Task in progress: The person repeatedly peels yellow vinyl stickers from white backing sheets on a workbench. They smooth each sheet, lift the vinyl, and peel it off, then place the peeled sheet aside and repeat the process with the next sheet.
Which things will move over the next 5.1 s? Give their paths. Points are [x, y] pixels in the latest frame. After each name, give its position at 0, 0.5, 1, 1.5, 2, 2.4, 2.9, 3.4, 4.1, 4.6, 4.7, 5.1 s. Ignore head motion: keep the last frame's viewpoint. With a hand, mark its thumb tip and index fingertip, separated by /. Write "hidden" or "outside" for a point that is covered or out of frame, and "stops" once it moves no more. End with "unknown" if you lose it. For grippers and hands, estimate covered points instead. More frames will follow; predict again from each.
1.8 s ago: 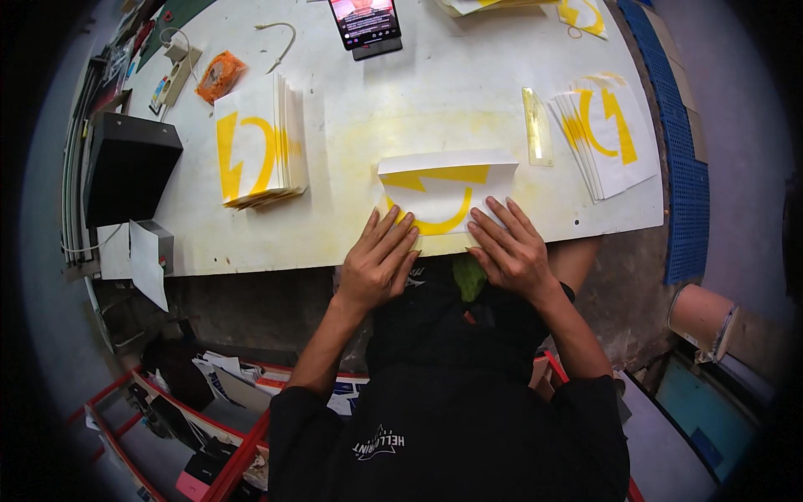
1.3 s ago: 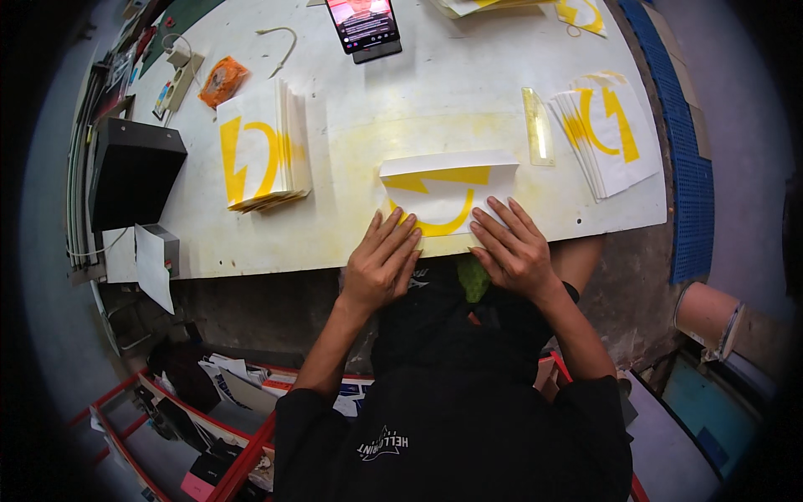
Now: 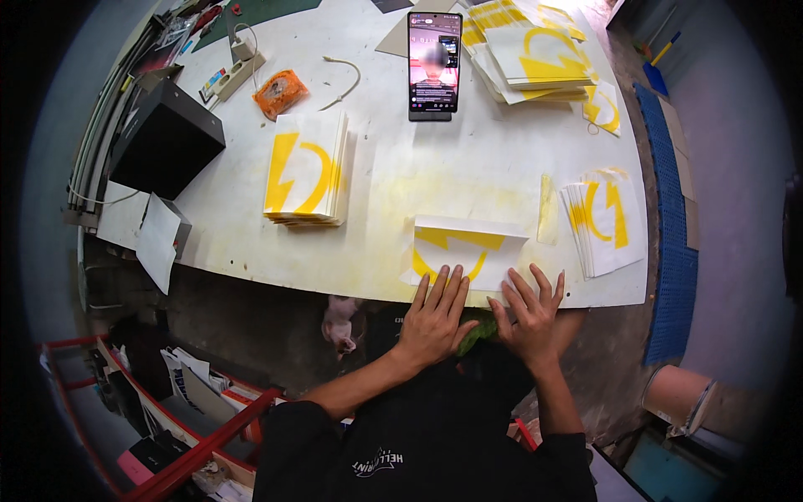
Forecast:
white paper bag with yellow logo: [467, 255] [461, 256] [473, 259] [472, 258] [468, 259] [469, 259] [474, 253] [469, 254] [467, 249] [460, 234] [460, 230] [478, 260]
translucent yellow plastic scraper: [547, 208] [547, 208] [547, 208] [535, 220] [510, 235] [486, 268] [504, 246] [476, 302] [469, 297] [502, 293] [458, 298] [533, 264]
left hand: [474, 323]/[465, 280] [455, 298]/[461, 275] [455, 283]/[441, 229] [460, 285]/[443, 233] [462, 284]/[436, 230] [465, 285]/[446, 231] [468, 252]/[464, 218] [459, 249]/[472, 225] [453, 268]/[465, 242] [450, 275]/[453, 227] [449, 272]/[452, 226] [469, 298]/[468, 256]
right hand: [496, 300]/[505, 280] [472, 228]/[472, 214] [502, 267]/[520, 237] [529, 234]/[545, 228] [508, 252]/[516, 242] [487, 286]/[494, 265] [508, 268]/[510, 253] [481, 313]/[475, 302] [477, 297]/[474, 282] [512, 310]/[519, 294] [471, 316]/[474, 300] [536, 280]/[549, 265]

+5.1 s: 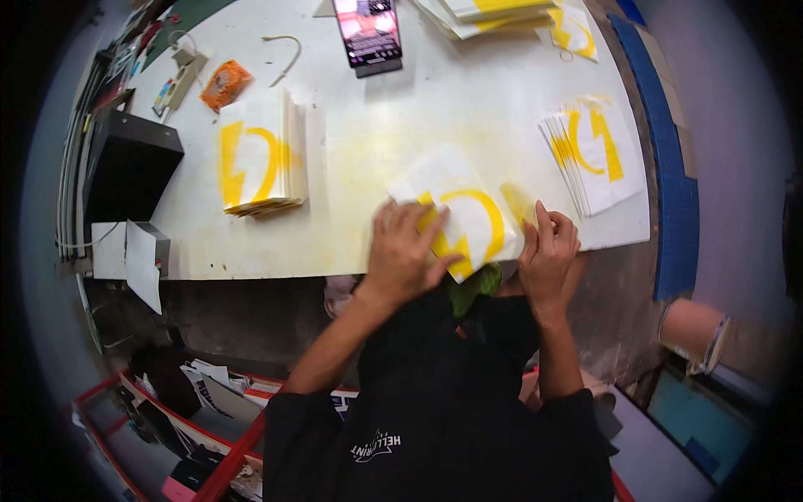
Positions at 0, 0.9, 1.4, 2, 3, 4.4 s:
white paper bag with yellow logo: [457, 213] [370, 140] [262, 141] stops
white paper bag with yellow logo: [602, 152] [597, 149] [592, 149] [423, 208] [444, 235] [432, 181]
translucent yellow plastic scraper: [521, 208] [562, 204] stops
left hand: [455, 256]/[445, 210] [309, 192]/[295, 182] [249, 196]/[256, 185] [385, 206]/[389, 189] [388, 227]/[400, 218] [395, 211]/[362, 172]
right hand: [527, 225]/[538, 208] [577, 185]/[580, 180] [576, 183]/[579, 175] [443, 271]/[442, 248] [500, 230]/[485, 212] [469, 201]/[482, 176]

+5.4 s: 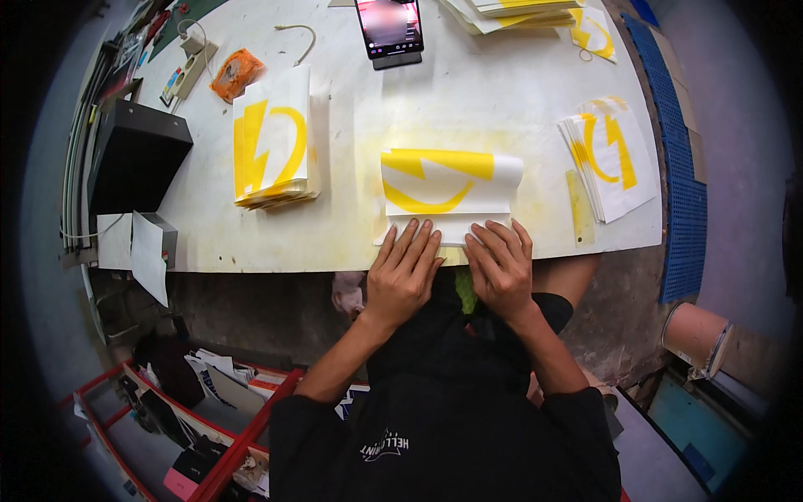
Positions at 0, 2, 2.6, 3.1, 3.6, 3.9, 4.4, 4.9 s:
white paper bag with yellow logo: [449, 197] [469, 190] [468, 185] [465, 186] [463, 186] stops
left hand: [436, 258]/[437, 233] [432, 277]/[422, 244] [436, 276]/[427, 244] [431, 275]/[423, 245] [422, 247]/[414, 230] [424, 250]/[410, 164] [420, 254]/[401, 142] [418, 256]/[399, 142]
right hand: [472, 251]/[470, 237] [422, 230]/[416, 195] [429, 207]/[427, 162] [416, 203]/[416, 157] [421, 186]/[413, 156] [419, 187]/[412, 149] [487, 171]/[507, 137] [503, 263]/[524, 225]

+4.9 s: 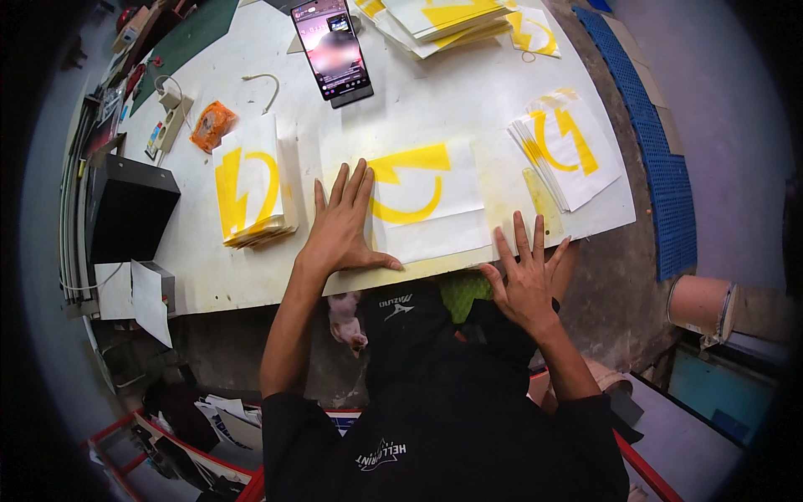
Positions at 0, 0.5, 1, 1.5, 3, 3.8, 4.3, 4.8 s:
white paper bag with yellow logo: [424, 201] [419, 205] [421, 203] [425, 211] [426, 218] [426, 218] [428, 218] [433, 215]
left hand: [396, 273]/[365, 170] [401, 250]/[387, 177] [402, 246]/[382, 172] [402, 259]/[407, 231] [408, 277]/[410, 246] [389, 261]/[389, 244] [388, 262]/[389, 246] [409, 263]/[400, 238]
right hand: [478, 268]/[492, 229] [475, 246]/[484, 233] [422, 261]/[437, 223] [456, 247]/[446, 225] [451, 271]/[449, 241] [432, 254]/[425, 238] [485, 241]/[482, 227] [486, 240]/[487, 226]

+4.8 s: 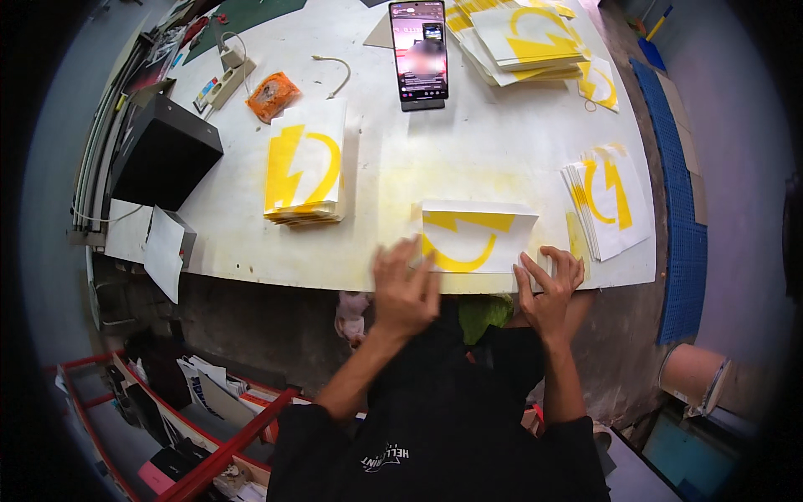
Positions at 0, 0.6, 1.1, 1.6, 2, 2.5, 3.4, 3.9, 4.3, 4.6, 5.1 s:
white paper bag with yellow logo: [474, 237] [472, 238] [467, 243] [474, 244] [478, 237] [482, 228] [471, 222] [468, 220] [465, 216] [469, 213] [480, 192]
translucent yellow plastic scraper: [578, 241] [578, 241] [578, 241] [566, 247] [529, 214] [519, 232] [469, 299] [469, 274] [498, 250] [492, 277] [547, 251]
left hand: [442, 277]/[440, 252] [472, 282]/[470, 256] [465, 270]/[451, 218] [466, 270]/[442, 221] unknown
right hand: [518, 271]/[521, 258] [474, 221]/[472, 203] [461, 246]/[467, 211] [567, 261]/[581, 263] [512, 232]/[521, 216] [527, 251]/[532, 242] [490, 319]/[484, 305] [493, 285]/[483, 275] [515, 265]/[516, 245] [496, 297]/[501, 276] [553, 268]/[562, 250]

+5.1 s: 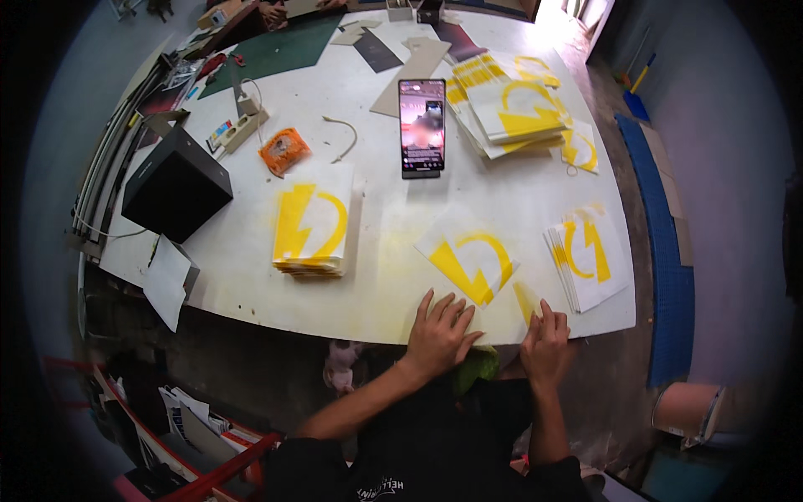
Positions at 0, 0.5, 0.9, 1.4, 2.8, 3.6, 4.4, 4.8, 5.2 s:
white paper bag with yellow logo: [468, 255] [478, 257] [395, 204] [363, 246] [311, 217] stops
white paper bag with yellow logo: [593, 256] [593, 256] [593, 256] [587, 250] [588, 254] [453, 318] [451, 321] [450, 311] [447, 310]
left hand: [479, 336]/[471, 308] [493, 308]/[489, 300] [352, 256]/[336, 230] [313, 276]/[319, 269] [378, 296]/[370, 278] [404, 300]/[419, 305] [403, 299]/[393, 282] [410, 289]/[406, 278] [424, 303]/[432, 278]
right hand: [535, 321]/[543, 304] [546, 315]/[559, 302] [564, 281]/[576, 268] [566, 278]/[571, 269] [566, 273]/[566, 272] [504, 303]/[501, 309] [497, 307]/[484, 301] [489, 288]/[475, 287] [493, 287]/[478, 292]

